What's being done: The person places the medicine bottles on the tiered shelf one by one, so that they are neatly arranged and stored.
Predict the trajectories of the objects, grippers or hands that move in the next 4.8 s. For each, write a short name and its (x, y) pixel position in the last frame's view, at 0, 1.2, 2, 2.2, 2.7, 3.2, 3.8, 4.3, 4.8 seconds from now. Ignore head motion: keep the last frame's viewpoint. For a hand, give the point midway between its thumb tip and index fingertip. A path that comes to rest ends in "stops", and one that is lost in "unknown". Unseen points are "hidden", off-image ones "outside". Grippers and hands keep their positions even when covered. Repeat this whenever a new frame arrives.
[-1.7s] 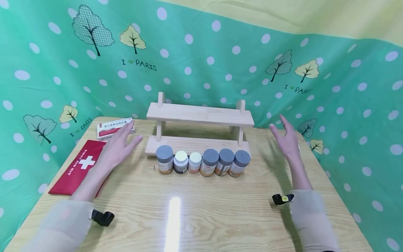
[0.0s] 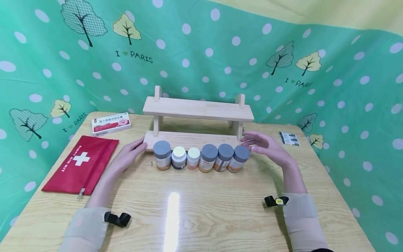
gray-capped medicine bottle: (239, 159) (239, 158) (245, 155) (248, 150) (248, 129) (231, 108) (207, 86) (186, 87) (177, 90)
right hand: (246, 141) (238, 156) (246, 150) (249, 146) (249, 123) (232, 98) (206, 75) (184, 76) (174, 79)

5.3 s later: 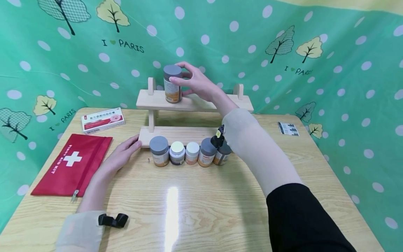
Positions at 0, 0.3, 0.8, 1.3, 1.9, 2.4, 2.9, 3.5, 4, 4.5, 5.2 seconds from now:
gray-capped medicine bottle: (222, 154) (222, 154) (222, 154) (222, 154) (222, 154) (222, 154) (222, 154) (222, 154) (224, 153) (225, 154) (233, 144)
right hand: (168, 73) (168, 73) (181, 79) (203, 87) (228, 98) (228, 121) (225, 138) (221, 147) (220, 151) (223, 149) (231, 139)

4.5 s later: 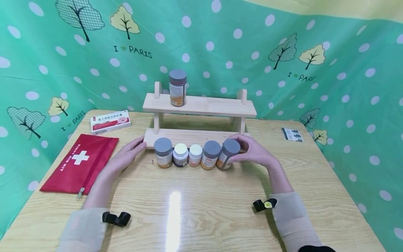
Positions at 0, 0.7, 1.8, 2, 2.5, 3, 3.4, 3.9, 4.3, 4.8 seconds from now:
gray-capped medicine bottle: (228, 155) (236, 145) (222, 94) (217, 90) (205, 87) (204, 90) stops
right hand: (226, 151) (234, 141) (220, 84) (215, 79) (202, 76) (199, 80) (199, 80) (203, 81) (217, 89) (227, 106)

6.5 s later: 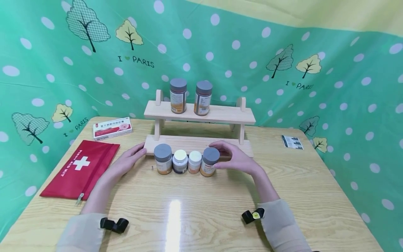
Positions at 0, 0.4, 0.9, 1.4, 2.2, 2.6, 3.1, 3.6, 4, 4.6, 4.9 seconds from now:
gray-capped medicine bottle: (210, 162) (210, 162) (209, 162) (210, 162) (211, 161) (214, 157) (217, 153) (221, 145) (229, 132) (235, 108) (233, 102)
right hand: (209, 156) (207, 158) (207, 159) (207, 159) (208, 157) (212, 152) (215, 146) (221, 138) (229, 123) (235, 97) (233, 90)

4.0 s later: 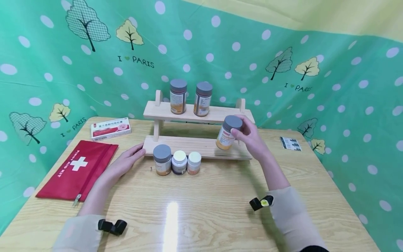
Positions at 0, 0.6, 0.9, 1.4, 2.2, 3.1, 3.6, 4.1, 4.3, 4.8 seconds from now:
gray-capped medicine bottle: (229, 133) (235, 108) (233, 103) (229, 103) stops
right hand: (229, 124) (235, 97) (233, 91) (228, 92) (227, 91) (235, 111) (210, 136) (197, 149) (195, 152) (190, 159)

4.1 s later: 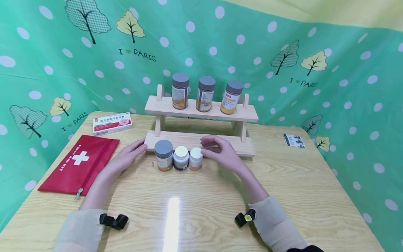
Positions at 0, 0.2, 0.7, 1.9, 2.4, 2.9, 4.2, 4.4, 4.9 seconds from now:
small white bottle with orange label: (196, 159) (196, 159) (196, 159) (202, 154) (212, 145) (224, 137) stops
right hand: (199, 145) (197, 149) (192, 156) (199, 148) (211, 137) (224, 129) stops

